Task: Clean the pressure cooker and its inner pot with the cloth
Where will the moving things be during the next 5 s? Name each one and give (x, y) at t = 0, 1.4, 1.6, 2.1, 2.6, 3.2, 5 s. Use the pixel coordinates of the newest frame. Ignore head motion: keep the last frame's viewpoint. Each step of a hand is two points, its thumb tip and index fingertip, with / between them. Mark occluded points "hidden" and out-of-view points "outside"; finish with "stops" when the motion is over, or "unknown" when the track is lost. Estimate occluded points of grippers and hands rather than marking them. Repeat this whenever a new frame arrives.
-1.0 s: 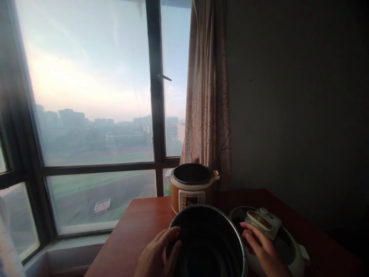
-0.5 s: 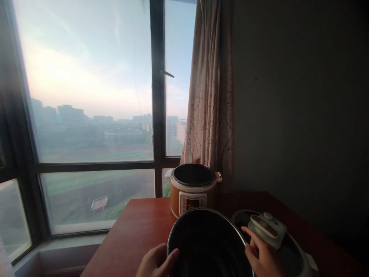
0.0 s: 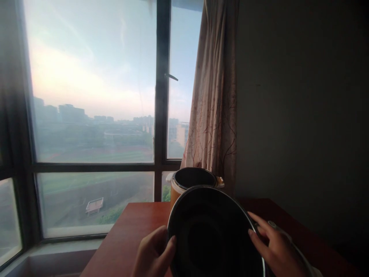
dark metal inner pot: (214, 237) (197, 174) (197, 177) (198, 183) (196, 190) stops
orange and white pressure cooker body: (193, 182) (193, 182) (193, 182) (197, 212) (196, 226) (198, 226) (194, 230)
white and brown cooker lid: (285, 246) (285, 246) (285, 246) (285, 246) (285, 246) (285, 246) (272, 207)
right hand: (250, 229)/(244, 215) (211, 170)/(213, 166) (211, 175)/(213, 172) (213, 183)/(215, 180) (215, 188)/(216, 185) (233, 192)/(230, 185) (269, 181)/(269, 180)

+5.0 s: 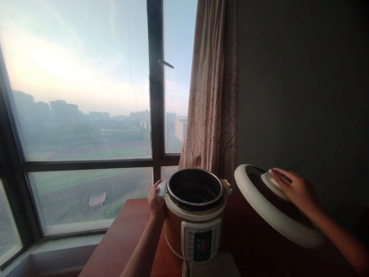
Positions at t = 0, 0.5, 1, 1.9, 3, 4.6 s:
white and brown cooker lid: (278, 202) (205, 184) (194, 186) (193, 185) stops
right hand: (271, 173)/(270, 172) (198, 159)/(202, 158) (184, 164)/(190, 165) (184, 164)/(191, 165) (184, 165)/(191, 166) (180, 165)/(188, 166)

